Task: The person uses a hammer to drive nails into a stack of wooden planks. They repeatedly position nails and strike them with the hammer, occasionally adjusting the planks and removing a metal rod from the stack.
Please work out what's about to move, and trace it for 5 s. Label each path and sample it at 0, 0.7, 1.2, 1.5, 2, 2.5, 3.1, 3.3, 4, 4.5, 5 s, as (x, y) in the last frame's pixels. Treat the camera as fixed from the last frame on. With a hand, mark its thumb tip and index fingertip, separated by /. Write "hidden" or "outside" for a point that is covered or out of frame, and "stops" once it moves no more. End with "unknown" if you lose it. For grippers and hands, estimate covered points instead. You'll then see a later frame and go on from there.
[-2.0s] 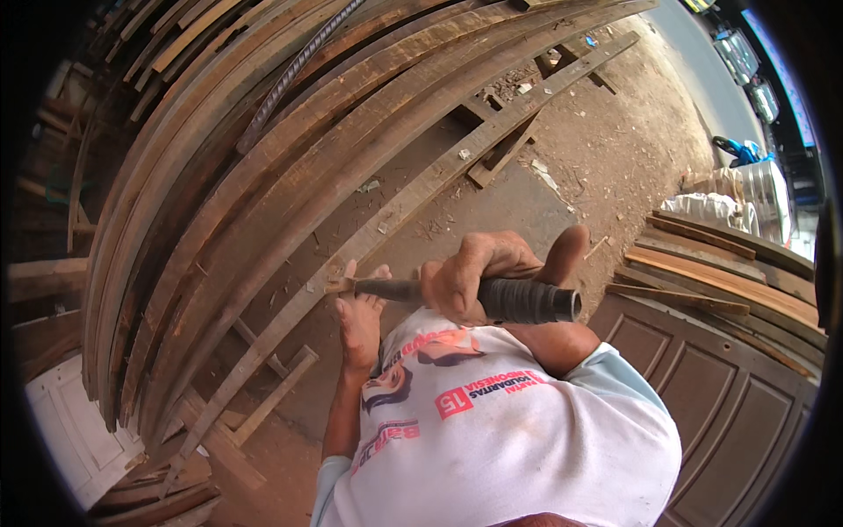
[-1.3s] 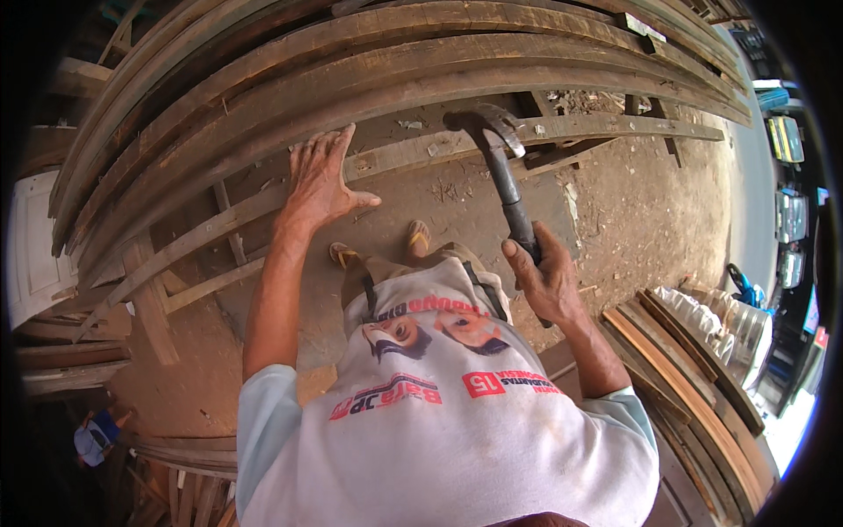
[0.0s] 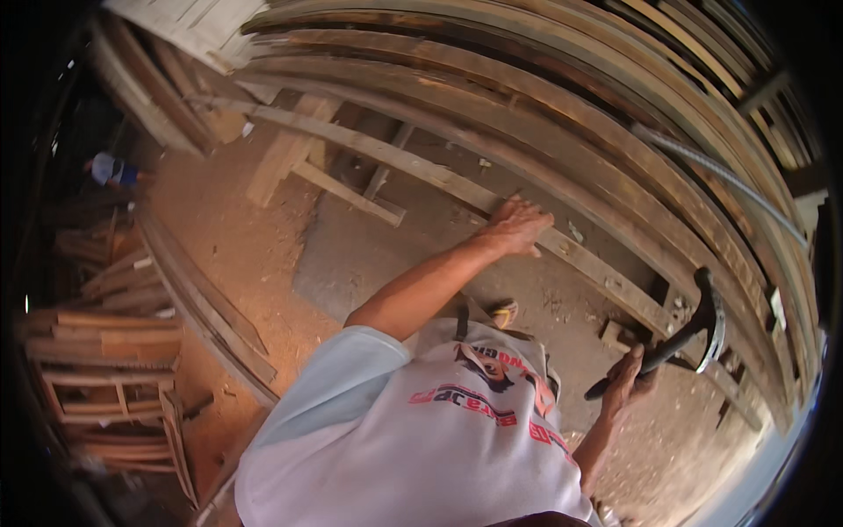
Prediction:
claw hammer with black handle: (663, 350) (629, 317) (677, 464) (658, 344) (678, 352) (706, 336) (626, 242) (644, 249) (666, 278) (613, 263) (686, 300)
long narrow wooden plank: (547, 237) (526, 230) (545, 240) (545, 238) (547, 239) (538, 235) (547, 240) (549, 241) (553, 247) (534, 240) (534, 247)
left hand: (535, 254)/(543, 221) (527, 249)/(536, 207) (526, 247)/(532, 212) (532, 242)/(537, 205) (531, 248)/(536, 213) (514, 239)/(518, 197) (515, 239)/(515, 199) (516, 238)/(515, 199) (517, 241)/(516, 201) (513, 242)/(513, 202) (507, 242)/(507, 204)
right hand: (638, 348)/(631, 353) (605, 339)/(600, 350) (651, 410)/(654, 388) (630, 356)/(626, 361) (678, 378)/(681, 338) (757, 366)/(751, 354) (589, 248)/(617, 236) (603, 253)/(626, 245) (708, 243)/(709, 251) (679, 235)/(668, 259) (746, 283)/(738, 298)

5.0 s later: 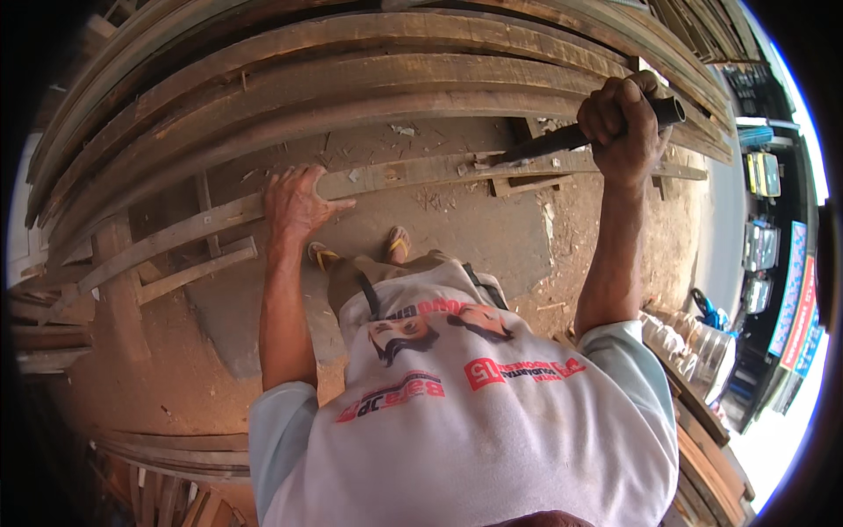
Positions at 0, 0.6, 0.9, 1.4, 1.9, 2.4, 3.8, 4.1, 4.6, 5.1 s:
claw hammer with black handle: (560, 138) (430, 139) (598, 168) (538, 207) (515, 167) (490, 160) (438, 181) (362, 161) (368, 150) (177, 303)
long narrow wooden plank: (378, 177) (317, 192) (348, 190) (349, 182) (349, 182) (349, 182) (283, 236) (280, 241) (264, 243) (238, 242)
left hand: (340, 207)/(313, 175) (329, 212)/(301, 182) (332, 208)/(305, 174) (429, 228)/(423, 218) (356, 237)/(338, 207) (157, 283)/(138, 242) (229, 268)/(195, 232) (222, 272)/(187, 246) (220, 274)/(184, 247) (203, 274)/(179, 247)
right hand: (625, 80)/(623, 100) (541, 67)/(524, 89) (696, 155)/(681, 162) (669, 196)/(653, 195) (633, 145)/(616, 142) (523, 134)/(532, 151) (584, 144)/(548, 123) (395, 81)/(407, 80) (332, 112)/(369, 117) (222, 468)/(198, 353)

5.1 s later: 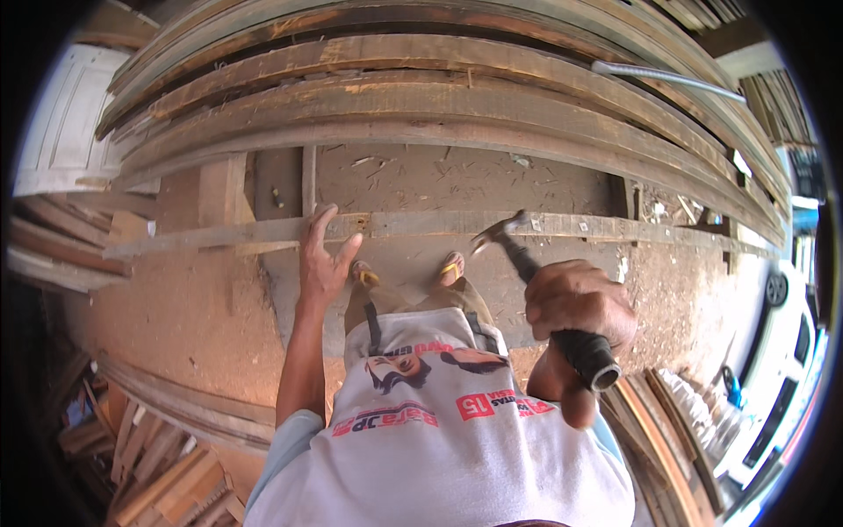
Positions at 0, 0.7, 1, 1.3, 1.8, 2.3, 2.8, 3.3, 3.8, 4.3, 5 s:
claw hammer with black handle: (533, 274) (364, 330) (348, 323) (343, 300) (283, 273) (279, 273) (281, 283) (288, 287) (304, 294) (262, 284) (237, 295)
long narrow wooden plank: (402, 224) (365, 234) (365, 234) (365, 234) (357, 227) (358, 236) (365, 239) (363, 242) (361, 243) (352, 238) (360, 235)
left hand: (368, 244)/(339, 208) (317, 229)/(325, 231) (324, 273)/(319, 246) (258, 262)/(231, 217) (254, 239)/(252, 220) stops
right hand: (561, 435)/(535, 326) (395, 408)/(361, 337) (357, 348)/(376, 330) (340, 329)/(364, 316) (266, 285)/(294, 295) (261, 285)/(291, 299) (265, 290)/(287, 302) (273, 289)/(297, 305) (288, 293)/(310, 303) (244, 294)/(268, 301) (220, 304)/(249, 301)

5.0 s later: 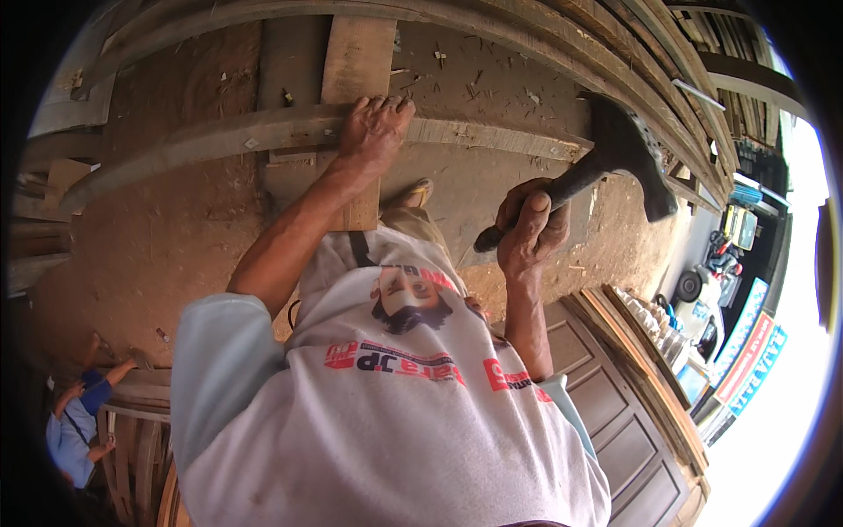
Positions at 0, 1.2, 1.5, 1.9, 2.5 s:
claw hammer with black handle: (564, 187) (490, 188) (537, 195) (488, 197) (518, 157)
left hand: (393, 130)/(406, 106) (392, 133)/(407, 111) (394, 133)/(407, 111) (394, 137)/(406, 116) (404, 149)/(412, 112)
right hand: (535, 196)/(516, 196) (482, 193)/(483, 212) (501, 200)/(496, 202) (476, 200)/(486, 218) (512, 166)/(530, 184)

